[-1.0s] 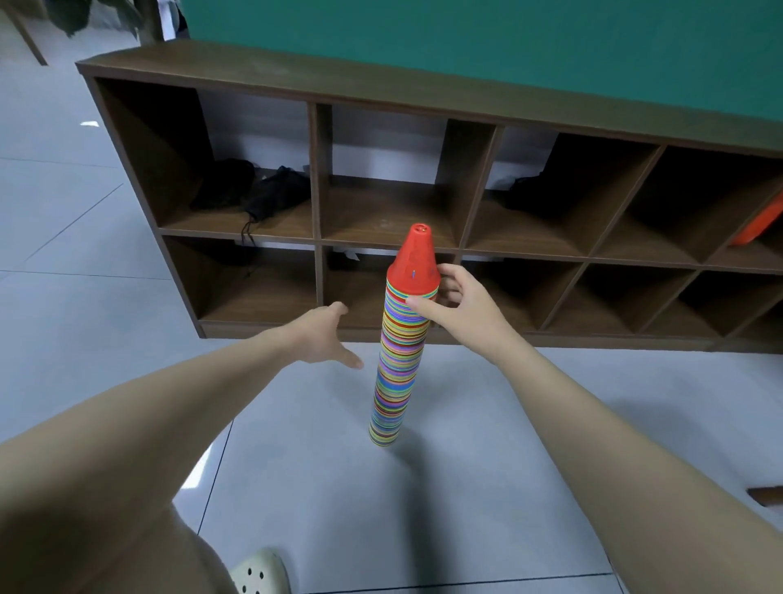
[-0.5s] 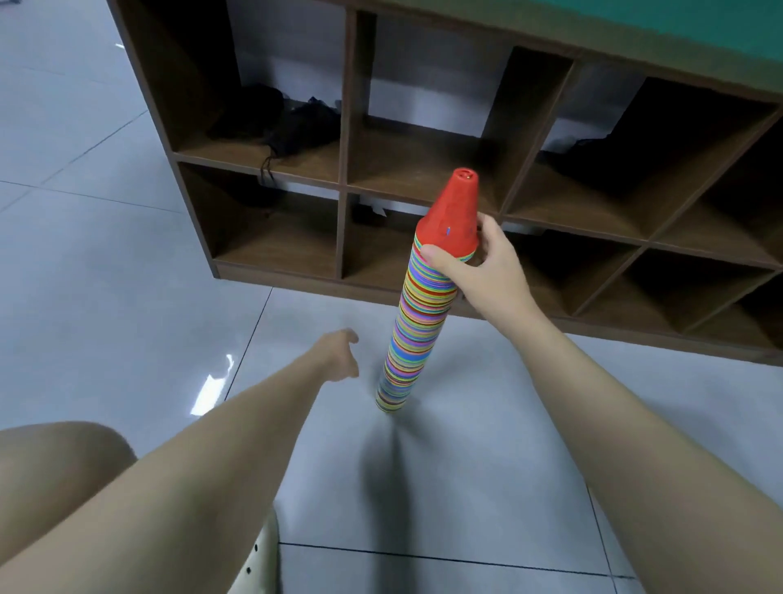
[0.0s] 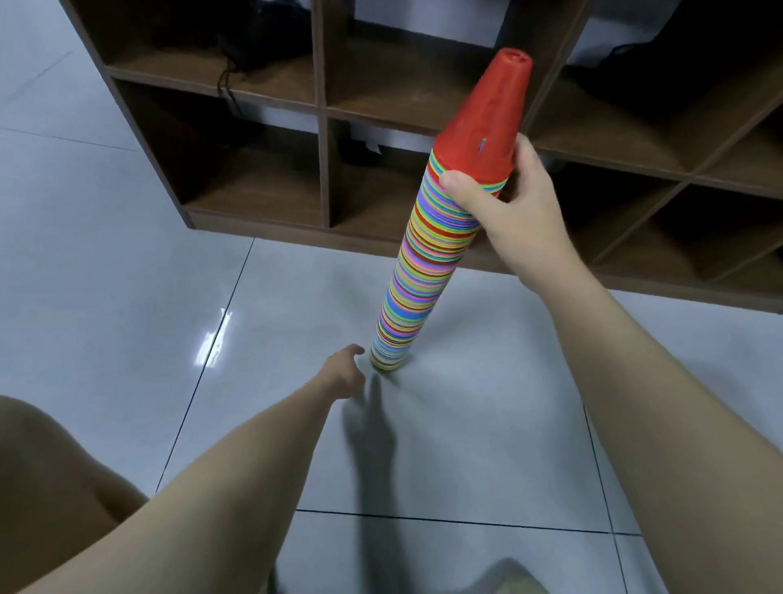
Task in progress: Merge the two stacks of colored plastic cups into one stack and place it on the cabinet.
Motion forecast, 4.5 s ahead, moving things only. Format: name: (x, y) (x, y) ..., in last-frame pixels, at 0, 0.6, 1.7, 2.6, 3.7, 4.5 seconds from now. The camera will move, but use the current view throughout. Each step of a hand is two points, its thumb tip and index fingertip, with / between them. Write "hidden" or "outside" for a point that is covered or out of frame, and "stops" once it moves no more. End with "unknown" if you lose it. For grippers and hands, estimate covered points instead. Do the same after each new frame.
stack of colored plastic cups: (427, 260) (453, 249) (485, 254) (500, 252) (692, 61) outside
left hand: (354, 378)/(358, 352) (360, 363)/(366, 359) (381, 352)/(391, 354) (389, 343)/(402, 344) (356, 106)/(350, 115) outside
right hand: (444, 175)/(474, 139) (491, 162)/(509, 132) (582, 151)/(575, 148) (600, 143)/(594, 140) outside unknown

